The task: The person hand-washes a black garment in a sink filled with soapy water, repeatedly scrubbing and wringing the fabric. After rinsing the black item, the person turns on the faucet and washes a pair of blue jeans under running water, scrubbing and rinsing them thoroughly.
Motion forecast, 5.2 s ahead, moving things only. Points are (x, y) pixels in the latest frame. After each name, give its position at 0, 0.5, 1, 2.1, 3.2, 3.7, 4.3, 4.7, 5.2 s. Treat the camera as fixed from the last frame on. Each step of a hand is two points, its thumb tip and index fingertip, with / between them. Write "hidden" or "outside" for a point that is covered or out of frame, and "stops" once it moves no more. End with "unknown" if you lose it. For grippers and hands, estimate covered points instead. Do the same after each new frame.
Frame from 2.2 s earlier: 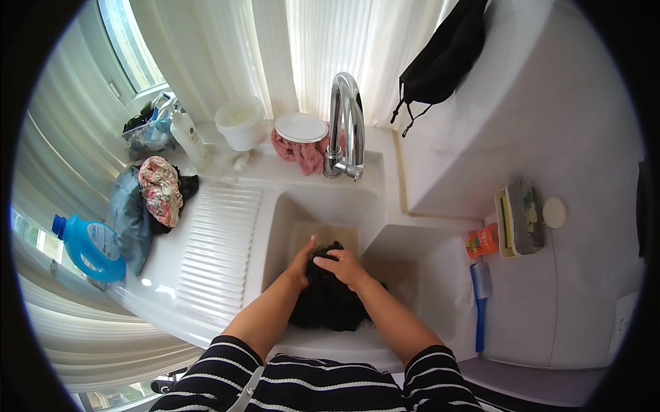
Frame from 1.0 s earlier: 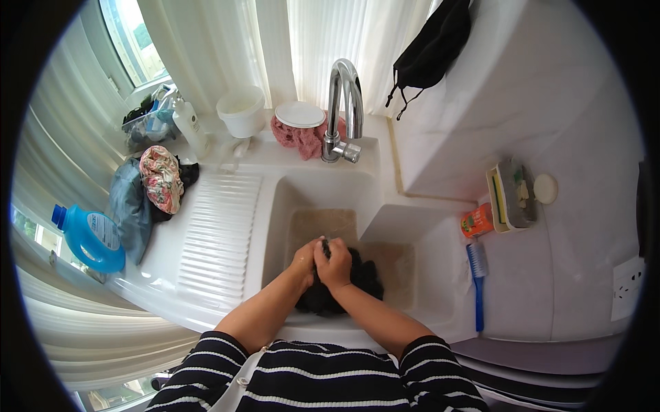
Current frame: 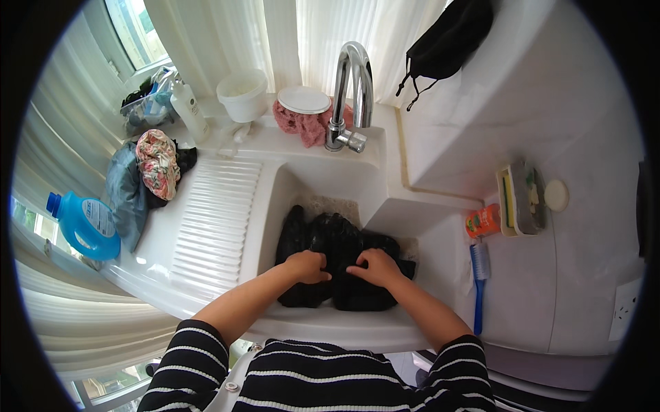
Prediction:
black garment: (338, 260) (333, 262) (333, 249) (328, 253) (343, 263) (335, 255) (346, 258) (395, 255) (329, 255)
left hand: (328, 279)/(321, 265) (318, 237)/(295, 240) (318, 237)/(314, 217) (307, 216)/(320, 212) (311, 234)/(314, 234) (314, 223)/(320, 224) (305, 228)/(308, 230) (369, 285)/(348, 218) (309, 249)/(297, 213)
right hand: (349, 271)/(361, 264) (337, 230)/(344, 211) (321, 251)/(320, 232) (338, 228)/(341, 217) (314, 232)/(323, 243) (339, 225)/(347, 223) (386, 264)/(383, 242) (420, 254)/(393, 232) (334, 250)/(340, 218)

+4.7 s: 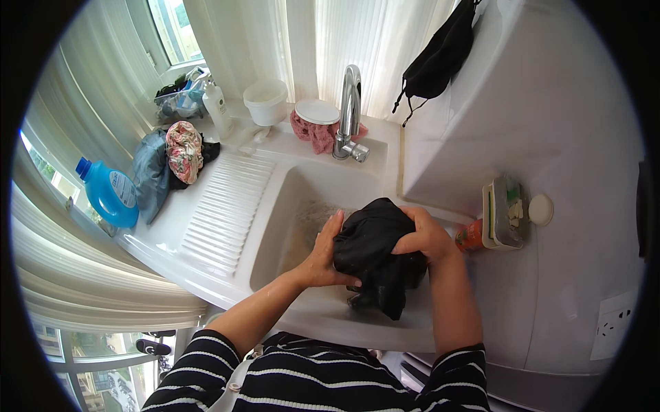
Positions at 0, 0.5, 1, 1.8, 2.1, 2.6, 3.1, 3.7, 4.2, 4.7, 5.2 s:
black garment: (378, 250) (328, 253) (334, 247) (337, 259) (340, 268) (343, 271) (338, 273) (329, 253) (335, 256) stops
left hand: (355, 279)/(342, 214) (310, 245)/(304, 211) (320, 257)/(325, 214) (315, 228)/(326, 225) (323, 229)/(333, 237) (320, 231)/(327, 243) (321, 235)/(327, 242) (320, 223)/(310, 207) (321, 250)/(327, 213) (304, 255)/(321, 230) (316, 256)/(318, 234)
right hand: (396, 247)/(377, 228) (332, 249)/(342, 221) (325, 259)/(330, 222) (346, 250)/(354, 247) (333, 239)/(337, 239) (315, 248)/(323, 246) (323, 240)/(327, 243) (346, 241)/(349, 225) (328, 241)/(331, 223) (365, 277)/(353, 260) (336, 264)/(349, 260)

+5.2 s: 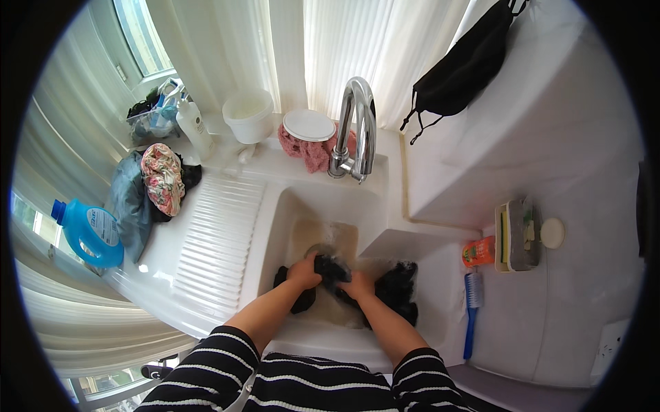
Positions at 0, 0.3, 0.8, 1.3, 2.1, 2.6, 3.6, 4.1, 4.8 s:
black garment: (338, 278) (336, 278) (338, 287) (331, 268) (327, 273) (329, 289) (323, 273) (316, 275) (315, 285)
left hand: (316, 278)/(315, 253) (313, 240)/(337, 247) (315, 253)/(321, 262) (317, 256)/(312, 230) (309, 228)/(322, 238) (308, 243)/(321, 249) (320, 272)/(321, 245) (316, 225)/(325, 229) (311, 248)/(326, 255)
right hand: (336, 284)/(349, 277) (326, 270)/(344, 259) (312, 267)/(323, 268) (321, 255)/(324, 235) (327, 271)/(326, 248) (307, 275)/(316, 257) (340, 304)/(343, 273) (325, 273)/(328, 261) (309, 264)/(319, 261)

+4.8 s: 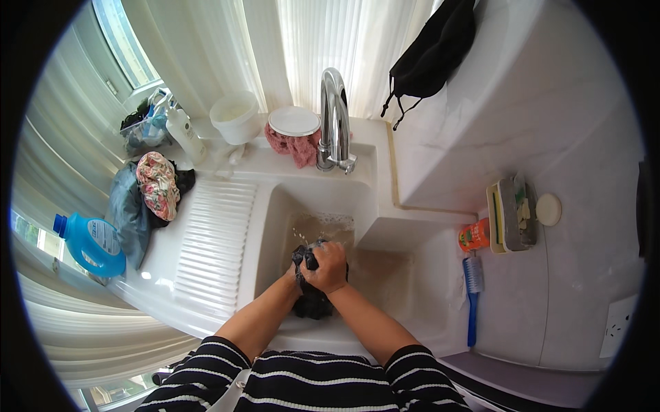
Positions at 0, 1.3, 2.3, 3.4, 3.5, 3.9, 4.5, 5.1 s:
black garment: (312, 280) (310, 259) (312, 291) (310, 264) (311, 262) (315, 282) (311, 298) (322, 261)
left hand: (307, 244)/(323, 250) (302, 219)/(295, 216) (320, 245)/(320, 250) (310, 228)/(302, 219) (298, 216)/(298, 216) (307, 239)/(325, 243) (306, 262)/(312, 267) (324, 235)/(317, 213)
right hand: (304, 260)/(314, 256) (321, 236)/(326, 215) (333, 245)/(331, 247) (322, 242)/(327, 223) (321, 236)/(324, 223) (309, 262)/(321, 248) (310, 273)/(320, 276) (320, 251)/(327, 224)

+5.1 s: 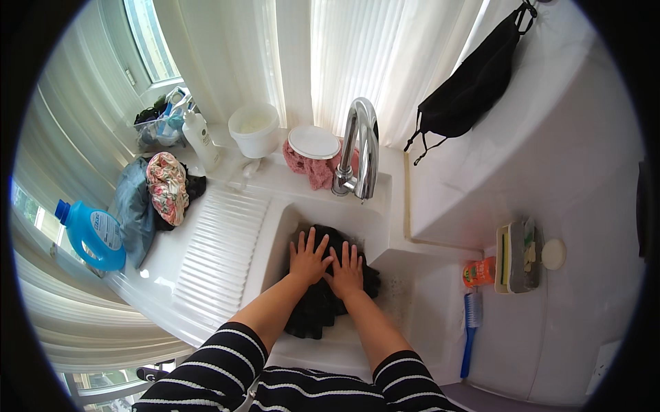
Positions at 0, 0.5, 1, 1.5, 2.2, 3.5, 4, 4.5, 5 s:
black garment: (325, 283) (324, 289) (318, 301) (312, 313) (333, 287) (312, 305) (339, 310) (338, 306) (330, 289)
left hand: (330, 258)/(326, 235) (326, 264)/(322, 246) (314, 256)/(333, 264) (324, 284)/(326, 289) (334, 276)/(325, 248) (322, 277)/(332, 282) (338, 288)/(326, 284) (318, 294)/(307, 280) (295, 257)/(324, 279)
right hand: (324, 274)/(334, 247) (325, 273)/(331, 251) (324, 289)/(328, 268) (332, 288)/(332, 291) (341, 305)/(360, 279) (309, 291)/(322, 285) (374, 294)/(384, 281) (358, 302)/(358, 293) (345, 289)/(348, 272)

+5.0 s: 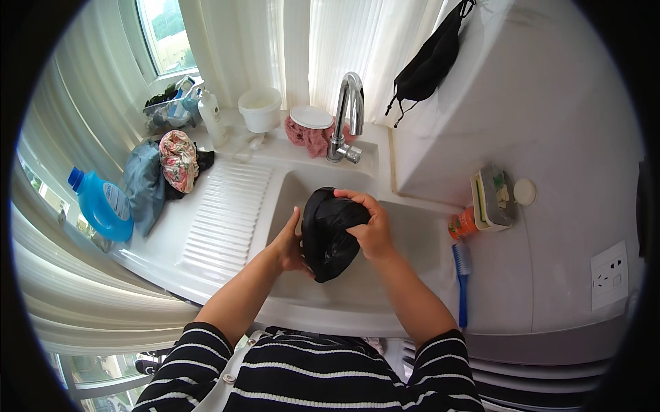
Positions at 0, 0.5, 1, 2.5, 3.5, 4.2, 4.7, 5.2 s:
black garment: (330, 233) (325, 243) (344, 249) (339, 243) (331, 241) (304, 222) (206, 171) (205, 174)
left hand: (298, 209)/(324, 234) (307, 222)/(319, 230) (337, 235)/(348, 239) (339, 254)/(337, 240) (316, 232)/(313, 227) (284, 215)/(282, 201) (175, 176)/(154, 158) (153, 171)/(152, 165)
right hand: (344, 225)/(346, 206) (331, 263)/(327, 240) (372, 223)/(342, 225) (340, 232)/(333, 233) (350, 220)/(347, 222) (348, 205)/(332, 203) (236, 176)/(246, 175) (235, 196)/(245, 192)

